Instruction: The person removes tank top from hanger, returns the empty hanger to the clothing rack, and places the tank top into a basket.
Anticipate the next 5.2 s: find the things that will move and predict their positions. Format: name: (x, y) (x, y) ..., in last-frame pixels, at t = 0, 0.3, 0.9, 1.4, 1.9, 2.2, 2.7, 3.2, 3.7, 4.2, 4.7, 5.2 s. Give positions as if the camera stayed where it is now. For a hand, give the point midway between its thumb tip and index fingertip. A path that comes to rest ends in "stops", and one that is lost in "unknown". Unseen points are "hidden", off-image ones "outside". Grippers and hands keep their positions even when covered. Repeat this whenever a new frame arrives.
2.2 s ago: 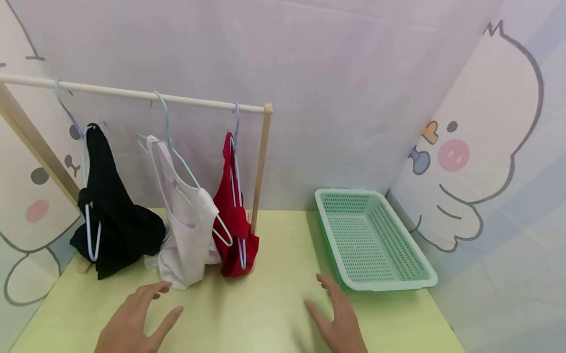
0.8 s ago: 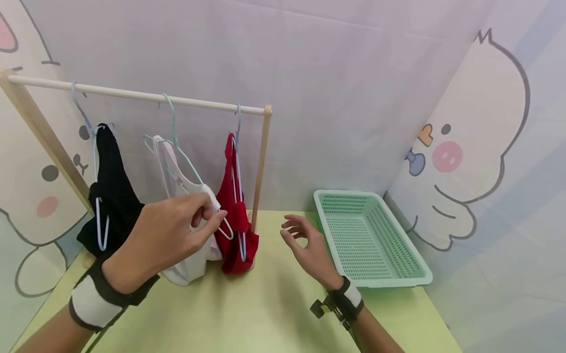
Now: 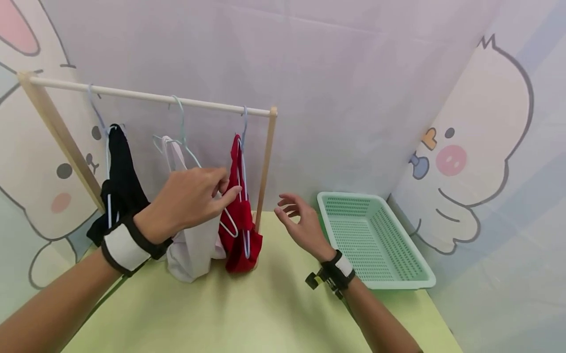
red tank top: (240, 220) (240, 220) (240, 220) (240, 220) (241, 221) (242, 222) (242, 221) (242, 219) (241, 216) (241, 214) (241, 218) (244, 232)
light blue hanger: (244, 184) (244, 184) (244, 184) (244, 184) (242, 185) (244, 185) (245, 184) (248, 180) (248, 175) (249, 171) (251, 173) (250, 187)
left hand: (231, 193) (236, 186) (244, 181) (247, 180) (246, 180) (250, 181) (253, 178) (257, 176) (258, 170) (258, 165) (261, 169) (261, 184)
right hand: (281, 203) (277, 199) (268, 189) (265, 186) stops

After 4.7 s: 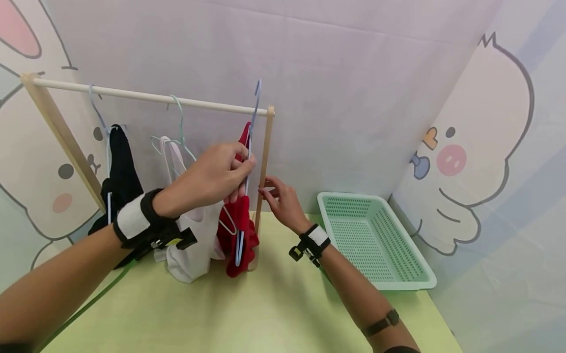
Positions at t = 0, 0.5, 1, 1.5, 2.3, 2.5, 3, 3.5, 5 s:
red tank top: (239, 218) (241, 231) (240, 238) (236, 253) (224, 273) (219, 283) (222, 291) (229, 294) (232, 282)
light blue hanger: (248, 173) (246, 186) (237, 200) (226, 222) (211, 249) (208, 258) (212, 282) (222, 290) (230, 281)
left hand: (258, 168) (257, 183) (251, 195) (239, 221) (216, 257) (213, 265) (215, 299) (227, 310) (236, 311)
right hand: (264, 185) (264, 185) (264, 185) (264, 184) (265, 183) (265, 183) (264, 183) (269, 198) (245, 240)

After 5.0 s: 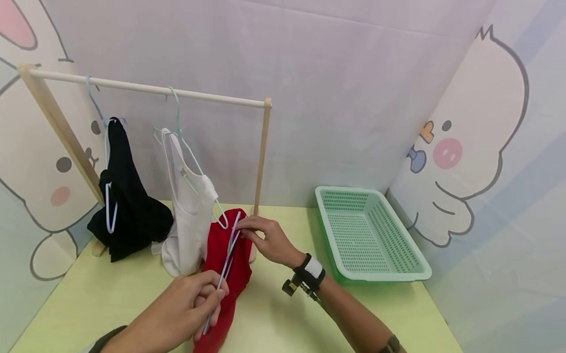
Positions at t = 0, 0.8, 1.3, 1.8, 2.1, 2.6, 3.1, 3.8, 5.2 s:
red tank top: (229, 271) (231, 271) (231, 271) (231, 271) (230, 272) (232, 273) (232, 272) (236, 275) (225, 296)
light blue hanger: (225, 269) (226, 272) (226, 272) (226, 271) (225, 271) (225, 269) (224, 267) (228, 259) (237, 253)
left hand: (231, 297) (229, 304) (225, 307) (225, 308) (223, 308) (224, 303) (225, 299) (237, 285) (249, 256)
right hand: (242, 231) (247, 229) (251, 225) (253, 225) (254, 225) (255, 228) (255, 233) (250, 242) (235, 283)

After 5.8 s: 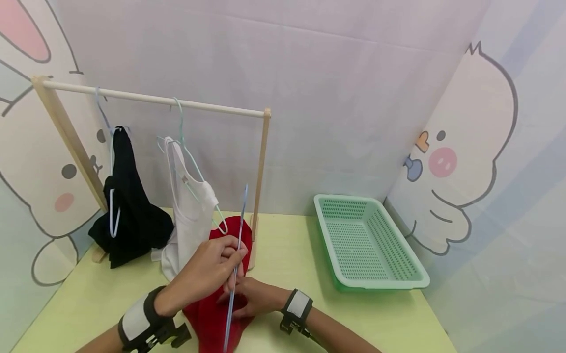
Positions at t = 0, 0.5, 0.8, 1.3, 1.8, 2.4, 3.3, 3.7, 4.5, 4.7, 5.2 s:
red tank top: (219, 304) (220, 290) (222, 284) (222, 281) (222, 281) (222, 281) (227, 257) (225, 272) (229, 280) stops
light blue hanger: (236, 267) (235, 235) (231, 209) (233, 183) (232, 181) (233, 182) stops
left hand: (251, 255) (251, 224) (248, 199) (247, 170) (245, 172) (246, 177) (250, 291) (238, 312) (231, 297) (232, 295) (230, 291)
right hand: (228, 307) (227, 310) (229, 312) (228, 312) (228, 312) (228, 312) (228, 311) (229, 310) (234, 285) (234, 286) (237, 289)

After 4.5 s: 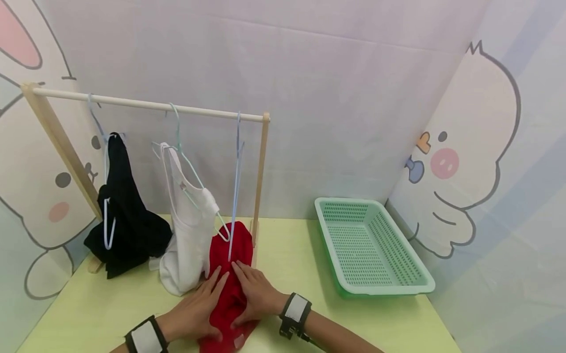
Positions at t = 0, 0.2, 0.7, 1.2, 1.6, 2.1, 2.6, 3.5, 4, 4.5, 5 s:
red tank top: (229, 288) (230, 288) (231, 287) (234, 288) (237, 290) (240, 286) (242, 290) (251, 281) (268, 261) (292, 256) (316, 244)
left hand: (231, 305) (232, 304) (231, 300) (237, 295) (237, 301) (237, 292) (250, 294) (249, 270) (268, 256) (291, 250) (314, 241)
right hand: (234, 292) (235, 294) (238, 297) (239, 304) (237, 307) (245, 285) (246, 292) (257, 271) (274, 252) (295, 246) (319, 236)

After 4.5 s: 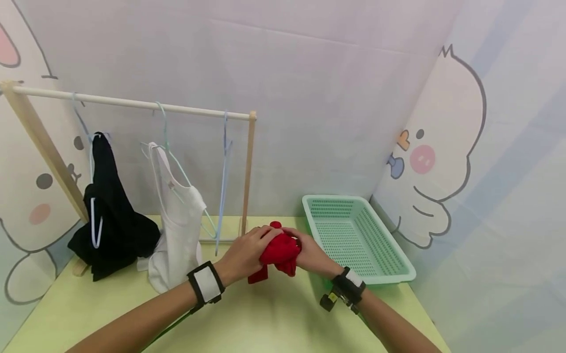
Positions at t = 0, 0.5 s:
red tank top: (280, 251) (304, 239)
left hand: (279, 246) (302, 236)
right hand: (283, 242) (306, 231)

